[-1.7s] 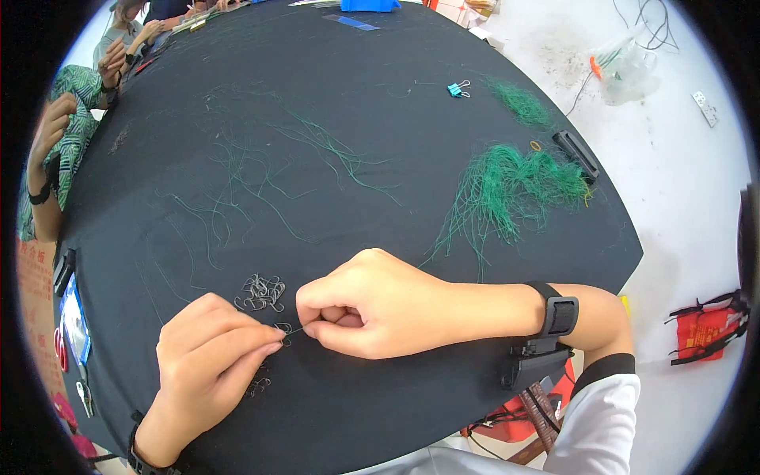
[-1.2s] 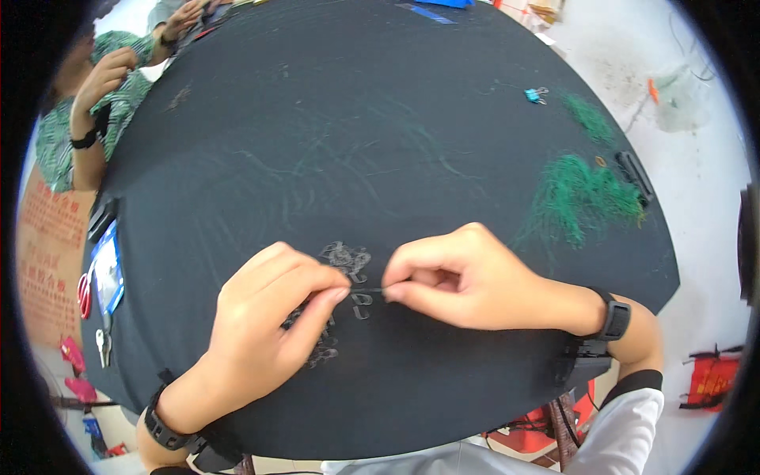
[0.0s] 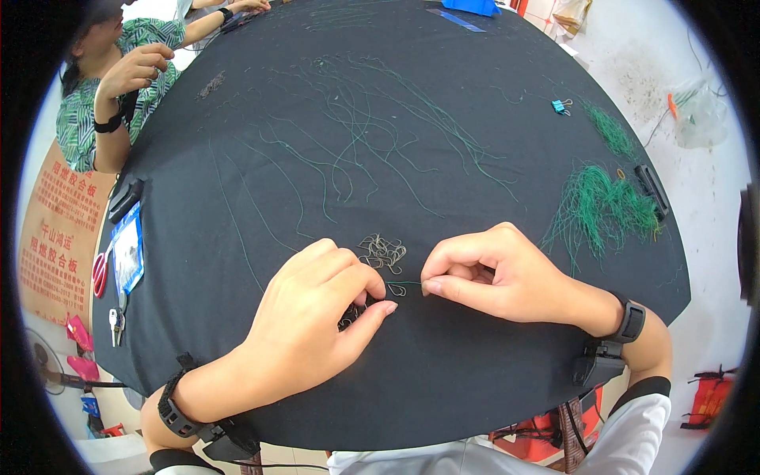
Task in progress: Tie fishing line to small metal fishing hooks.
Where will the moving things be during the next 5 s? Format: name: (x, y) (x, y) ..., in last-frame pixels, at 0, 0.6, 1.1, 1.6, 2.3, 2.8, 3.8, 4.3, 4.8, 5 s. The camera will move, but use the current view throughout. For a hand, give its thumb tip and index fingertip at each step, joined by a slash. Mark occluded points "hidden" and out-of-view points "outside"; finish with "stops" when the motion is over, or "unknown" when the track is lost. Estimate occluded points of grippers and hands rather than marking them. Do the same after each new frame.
green fishing line strand: (405, 283) (407, 285) (410, 286) (418, 303) (421, 318) (423, 318) (428, 312) (423, 307) (420, 314) (419, 317)
left hand: (380, 311)/(373, 300) (388, 325)/(381, 313) (392, 322)/(385, 312) (399, 318)/(393, 309) (406, 326)/(406, 310) (405, 325)/(408, 311) (392, 318)/(401, 306) (392, 314)/(404, 298) (401, 322)/(409, 301) (400, 322)/(406, 305)
right hand: (436, 286)/(431, 288) (437, 289)/(433, 290) (436, 289)/(432, 290) (433, 297)/(426, 294) (438, 321)/(426, 320) (437, 319)/(448, 317) (446, 318)/(456, 322) (444, 315)/(440, 319) (437, 318)/(423, 323) (433, 322)/(423, 326)

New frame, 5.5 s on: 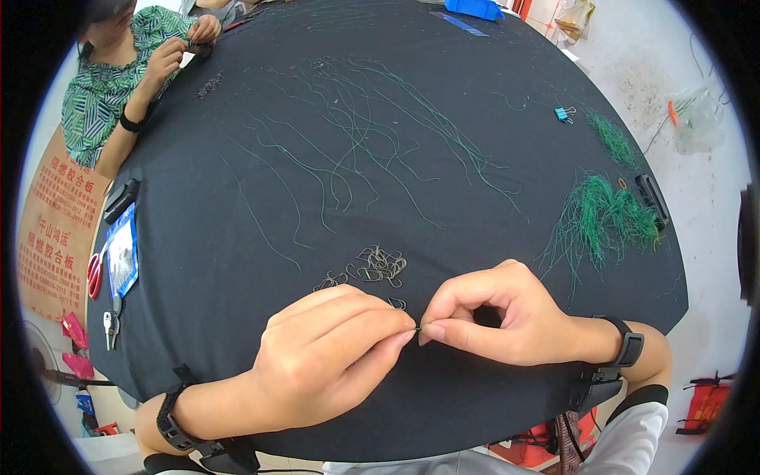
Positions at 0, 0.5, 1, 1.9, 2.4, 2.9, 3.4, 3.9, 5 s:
green fishing line strand: (420, 329) (421, 326) (421, 331) (415, 330) (415, 328) (418, 316) (392, 156) (371, 97) (271, 140)
small metal fishing hook: (416, 330) (416, 326) (417, 332) (413, 330) (410, 328) (407, 319) (238, 156) hidden hidden
left hand: (397, 333)/(404, 323) (397, 330)/(401, 320) (402, 338)/(406, 326) (399, 333)/(403, 326) (396, 333)/(402, 326) (390, 320)/(399, 315) (203, 170)/(235, 155) (91, 143)/(110, 112) (68, 130)/(88, 95)
right hand: (433, 333)/(426, 337) (436, 327)/(435, 330) (435, 330)/(426, 334) (435, 332)/(427, 333) (431, 331)/(426, 332) (438, 313)/(433, 314) (533, 185)/(529, 190) (567, 172)/(563, 184) (454, 199)/(430, 213)

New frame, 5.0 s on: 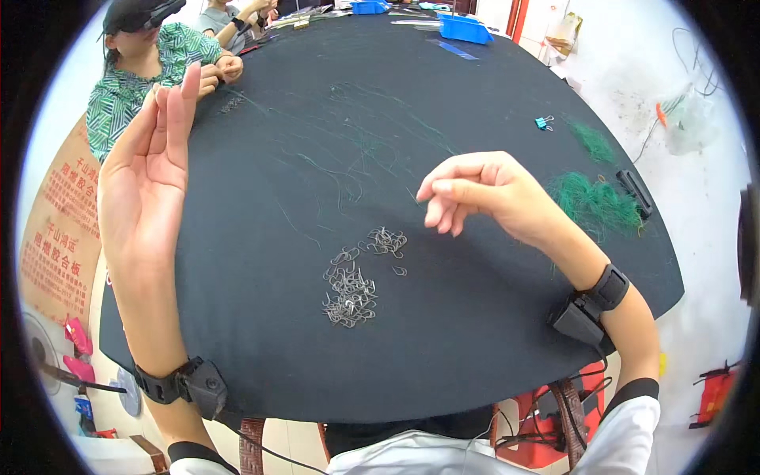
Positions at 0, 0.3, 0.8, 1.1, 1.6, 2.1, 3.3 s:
green fishing line strand: (311, 134) (354, 149) (441, 202) (457, 291) (416, 289) (404, 299) (411, 287)
small metal fishing hook: hidden hidden (397, 254) (377, 247) (366, 232) (378, 249) (398, 276)
left hand: (139, 106)/(160, 84) (216, 116)/(247, 105) (386, 242)/(393, 255) (370, 236)/(377, 247) (357, 224)/(368, 229) (366, 245)/(376, 243) (385, 282)/(389, 267)
right hand: (440, 183)/(423, 198) (456, 188)/(445, 202) (490, 187)/(484, 198) (534, 222)/(531, 208) (421, 292)/(422, 277) (429, 289)/(427, 278) (428, 294)/(424, 297)

